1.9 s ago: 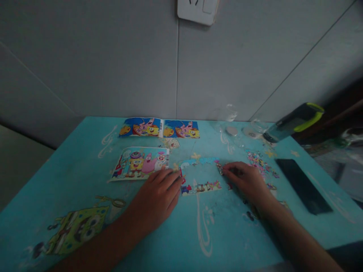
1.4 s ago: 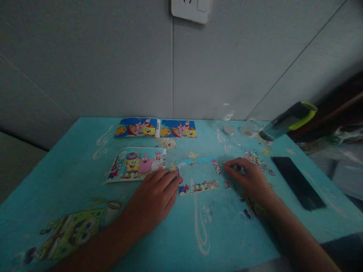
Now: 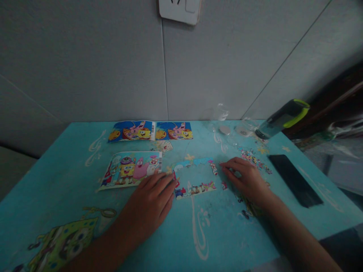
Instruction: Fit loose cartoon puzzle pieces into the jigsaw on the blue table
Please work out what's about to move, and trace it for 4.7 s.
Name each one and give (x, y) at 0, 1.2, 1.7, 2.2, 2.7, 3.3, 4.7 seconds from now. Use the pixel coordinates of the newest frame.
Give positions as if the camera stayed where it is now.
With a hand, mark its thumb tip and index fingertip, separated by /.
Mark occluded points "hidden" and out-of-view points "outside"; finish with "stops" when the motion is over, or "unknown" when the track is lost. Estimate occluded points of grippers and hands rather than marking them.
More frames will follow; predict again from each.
small multicolored puzzle piece: (215, 172) (221, 169) (219, 165) (216, 167) (214, 170) (213, 169) (215, 171)
right hand: (226, 170)/(220, 167) (225, 168)/(219, 165) (224, 167)/(222, 166) (221, 171)/(215, 166) (217, 178)/(216, 176) (218, 176)/(213, 171) (229, 183)/(229, 181)

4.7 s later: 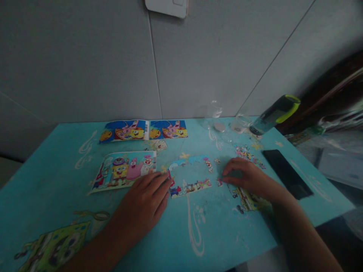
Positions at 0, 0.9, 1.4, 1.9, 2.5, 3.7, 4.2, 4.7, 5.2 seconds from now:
right hand: (224, 179)/(224, 177) (225, 165)/(219, 163) (221, 163)/(218, 160) (224, 161)/(221, 159) (225, 162)/(222, 162) (221, 166)/(219, 164) (226, 162)/(224, 160) (231, 171)/(230, 169) (228, 170)/(231, 171)

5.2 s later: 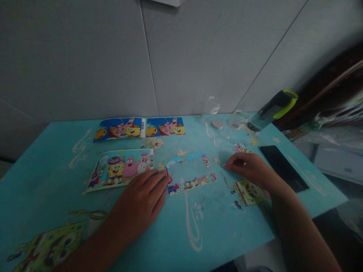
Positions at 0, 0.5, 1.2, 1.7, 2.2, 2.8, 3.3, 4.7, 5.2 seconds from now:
small pale cartoon puzzle piece: (225, 165) (215, 166) (210, 170) (209, 170) (209, 169) (208, 168) stops
right hand: (226, 167)/(229, 168) (217, 168)/(213, 164) (214, 173)/(212, 170) (214, 173)/(208, 171) (214, 172)/(212, 173) (212, 175)/(207, 173) (218, 184)/(214, 178) (215, 180)/(210, 174) (215, 181)/(211, 175)

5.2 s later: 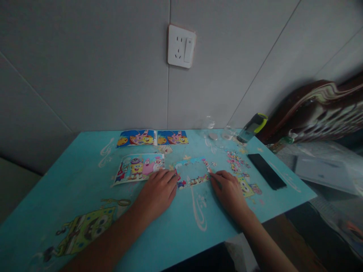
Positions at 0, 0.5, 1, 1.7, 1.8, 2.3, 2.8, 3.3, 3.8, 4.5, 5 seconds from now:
whitish patterned puzzle piece: (214, 164) (214, 164) (214, 164) (214, 161) (214, 162) (210, 171) stops
right hand: (214, 180)/(210, 176) (214, 180)/(210, 176) (215, 180)/(210, 176) (216, 165)/(213, 163) (216, 166)/(214, 164) (214, 174)/(210, 174) (213, 173)/(210, 174) (213, 175)/(210, 176) (214, 175)/(211, 175) (213, 177)/(208, 175) (213, 178)/(210, 177)

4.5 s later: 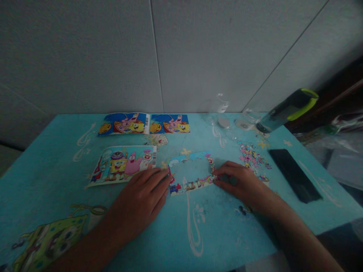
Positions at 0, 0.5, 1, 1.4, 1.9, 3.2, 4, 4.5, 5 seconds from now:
left hand: (166, 189)/(175, 178) (165, 189)/(174, 178) (164, 190)/(174, 178) (165, 189)/(174, 178) (165, 189)/(173, 179) (186, 179)/(183, 159) unknown
right hand: (218, 181)/(212, 177) (218, 182)/(214, 179) (217, 182)/(213, 180) (217, 183)/(213, 180) (216, 183)/(213, 181) (208, 170)/(206, 155) (203, 171)/(202, 154) (202, 171)/(201, 154) (210, 180)/(204, 157)

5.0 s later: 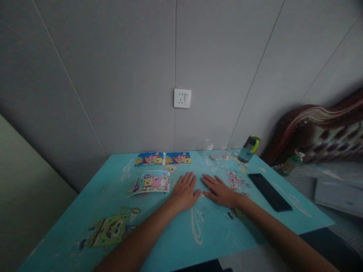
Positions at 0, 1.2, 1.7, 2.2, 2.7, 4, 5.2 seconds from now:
left hand: (200, 191)/(197, 177) (199, 203)/(198, 185) (186, 198)/(183, 187) (184, 199)/(182, 189) (186, 198)/(182, 189) (167, 192)/(167, 188) (160, 200)/(163, 190)
right hand: (206, 194)/(202, 178) (205, 194)/(202, 178) (211, 189)/(207, 176) (212, 188)/(208, 180) (216, 184)/(213, 184) (182, 194)/(175, 189) (175, 197)/(175, 195)

